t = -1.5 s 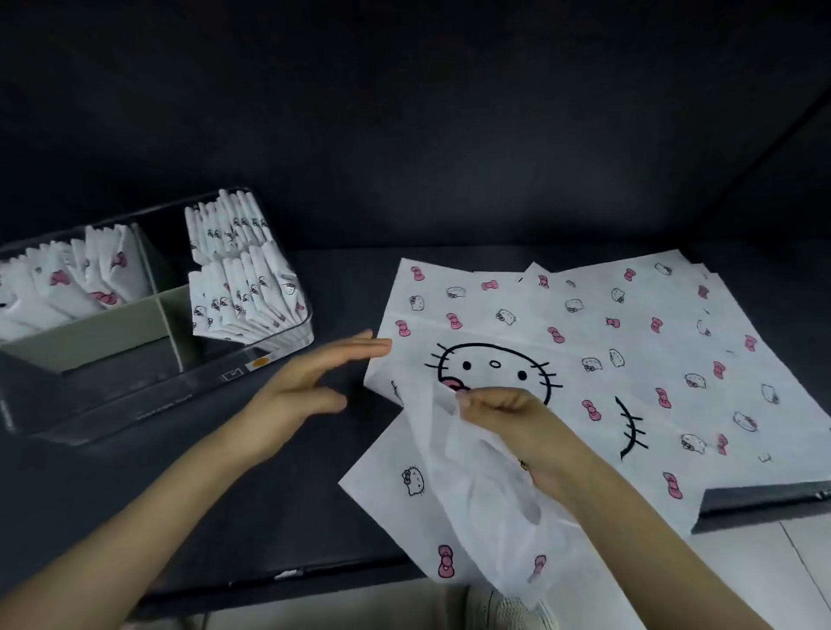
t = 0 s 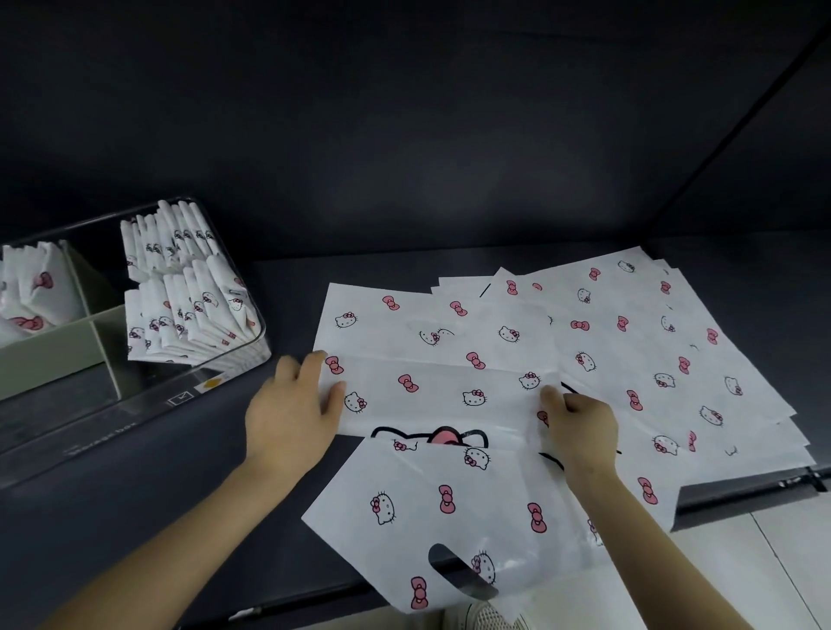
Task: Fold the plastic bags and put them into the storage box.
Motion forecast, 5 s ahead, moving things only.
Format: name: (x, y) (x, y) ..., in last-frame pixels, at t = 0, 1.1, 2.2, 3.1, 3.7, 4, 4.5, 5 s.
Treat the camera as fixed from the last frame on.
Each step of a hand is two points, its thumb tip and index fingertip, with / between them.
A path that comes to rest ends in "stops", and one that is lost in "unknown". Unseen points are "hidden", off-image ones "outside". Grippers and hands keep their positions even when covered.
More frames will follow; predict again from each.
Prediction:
white Hello Kitty plastic bag: (439, 364) (436, 366) (423, 388) (426, 363) stops
left hand: (335, 391)/(318, 366) (406, 422)/(383, 361) (340, 394)/(346, 401) (335, 358)/(316, 323) (335, 369)/(367, 321) (382, 377)/(374, 338) stops
right hand: (554, 392)/(568, 427) (487, 439)/(494, 404) (510, 418)/(508, 415) (525, 334)/(521, 340) (527, 337)/(524, 343) (530, 333)/(545, 326) (473, 371)/(480, 331) (515, 351)/(519, 325)

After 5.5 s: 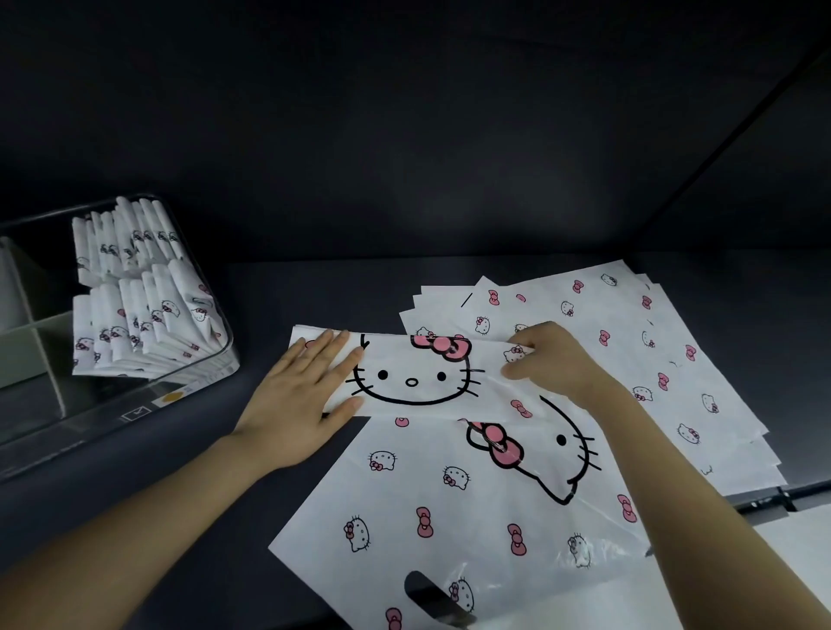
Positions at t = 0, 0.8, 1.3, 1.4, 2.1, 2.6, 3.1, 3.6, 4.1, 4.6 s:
white Hello Kitty plastic bag: (412, 377) (378, 359) (358, 357) (358, 357) (360, 359) (362, 362) (353, 361) (351, 373) (349, 358) (356, 369)
left hand: (360, 391)/(355, 350) (354, 389)/(374, 412) (333, 372)/(334, 358) (331, 380)/(316, 349) (354, 365)/(357, 324) (354, 367)/(359, 321) (339, 365)/(347, 349) (321, 390)/(327, 410) (317, 357)/(297, 329) (312, 371)/(318, 355)
right hand: (508, 373)/(500, 363) (468, 357)/(442, 382) (394, 363)/(423, 387) (393, 362)/(424, 387) (394, 357)/(421, 383) (400, 393)/(434, 368) (403, 394)/(401, 399) (384, 377)/(392, 384) (384, 340)/(406, 366) (389, 349)/(399, 371)

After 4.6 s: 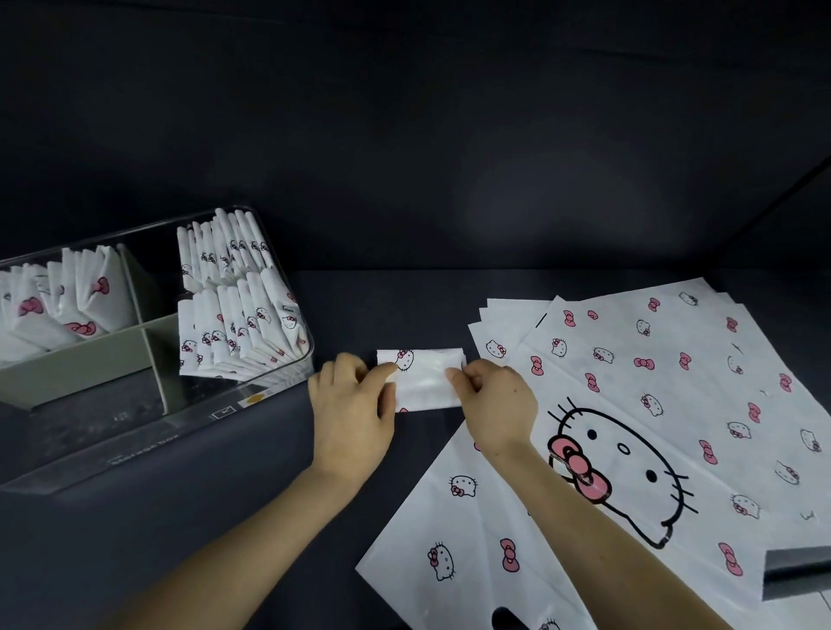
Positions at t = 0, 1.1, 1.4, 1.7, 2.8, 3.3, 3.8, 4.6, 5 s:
white Hello Kitty plastic bag: (423, 379) (425, 377) (437, 395) (422, 400) (92, 235) (62, 275) (69, 275) (111, 283) (111, 283)
left hand: (383, 379)/(387, 364) (406, 394)/(410, 361) (413, 374)/(415, 340) (403, 372)/(415, 368) (21, 280)/(93, 270) (16, 296)/(66, 289) outside/(29, 274) (151, 329)/(169, 308) (403, 463)/(410, 446)
right hand: (456, 361)/(466, 384) (447, 353)/(459, 369) (449, 368)/(465, 367) (437, 359)/(437, 346) (107, 199)/(100, 197) (51, 270)/(76, 234) (64, 269)/(87, 292) (282, 326)/(287, 313) (472, 509)/(479, 496)

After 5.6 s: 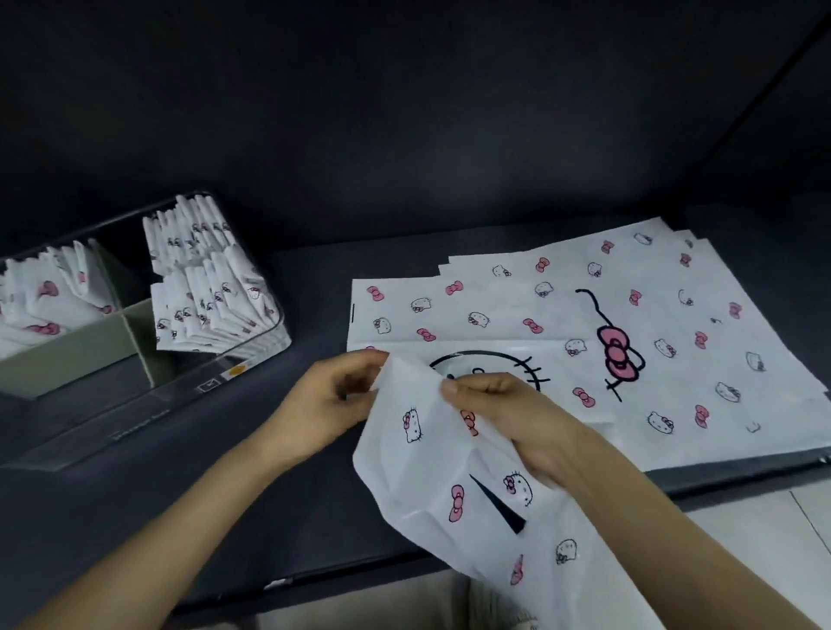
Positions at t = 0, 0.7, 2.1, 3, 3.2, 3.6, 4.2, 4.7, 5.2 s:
white Hello Kitty plastic bag: (480, 422) (466, 362) (462, 367) (462, 355) (474, 337) (468, 326) stops
left hand: (402, 393)/(413, 367) (357, 360)/(352, 360) (434, 423)/(417, 368) (380, 389)/(389, 358) (364, 332)/(379, 338) (360, 317)/(349, 341) (364, 324)/(342, 315) (417, 325)/(396, 285) (429, 337)/(403, 287)
right hand: (430, 389)/(421, 393) (558, 365)/(597, 393) (549, 438)/(551, 388) (577, 360)/(576, 378) (570, 363)/(564, 354) (572, 328)/(601, 343) (570, 315)/(578, 333) (570, 321)/(578, 337) (439, 331)/(430, 302)

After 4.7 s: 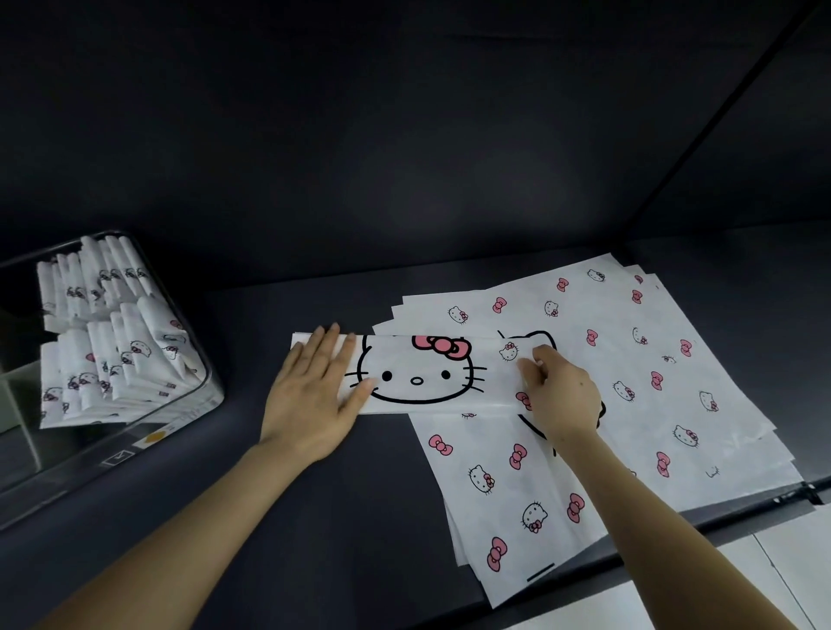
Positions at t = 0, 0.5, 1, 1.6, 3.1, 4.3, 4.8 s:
white Hello Kitty plastic bag: (418, 373) (421, 375) (419, 375) (418, 373) (349, 377) (350, 390) (345, 392)
left hand: (367, 376)/(347, 327) (381, 387)/(354, 329) (381, 388)/(355, 327) (380, 387)/(354, 328) (333, 410)/(312, 462) (325, 437)/(349, 395) (332, 426)/(353, 378)
right hand: (530, 360)/(538, 378) (391, 380)/(384, 344) (506, 383)/(510, 341) (501, 368)/(507, 342) (387, 395)/(385, 410) (386, 374)/(398, 393) (370, 426)/(405, 388)

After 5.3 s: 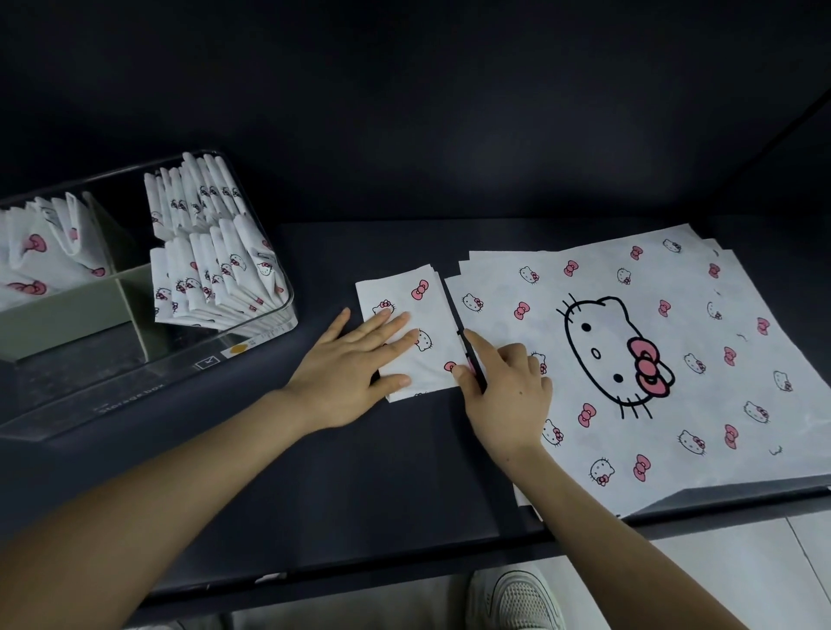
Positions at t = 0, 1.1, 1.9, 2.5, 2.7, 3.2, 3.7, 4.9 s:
white Hello Kitty plastic bag: (412, 333) (415, 358) (419, 346) (412, 352) (407, 351) (415, 349) (416, 347) (343, 269)
left hand: (410, 375)/(417, 320) (387, 355)/(390, 383) (395, 341)/(399, 313) (383, 348)/(383, 314) (378, 351)/(379, 317) (379, 350)/(379, 320) (377, 351)/(379, 321) (285, 216)/(312, 227)
right hand: (456, 370)/(469, 338) (436, 373)/(442, 371) (443, 323)/(466, 344) (417, 350)/(428, 303) (413, 353)/(430, 305) (451, 356)/(471, 365) (436, 355)/(454, 365) (342, 267)/(323, 257)

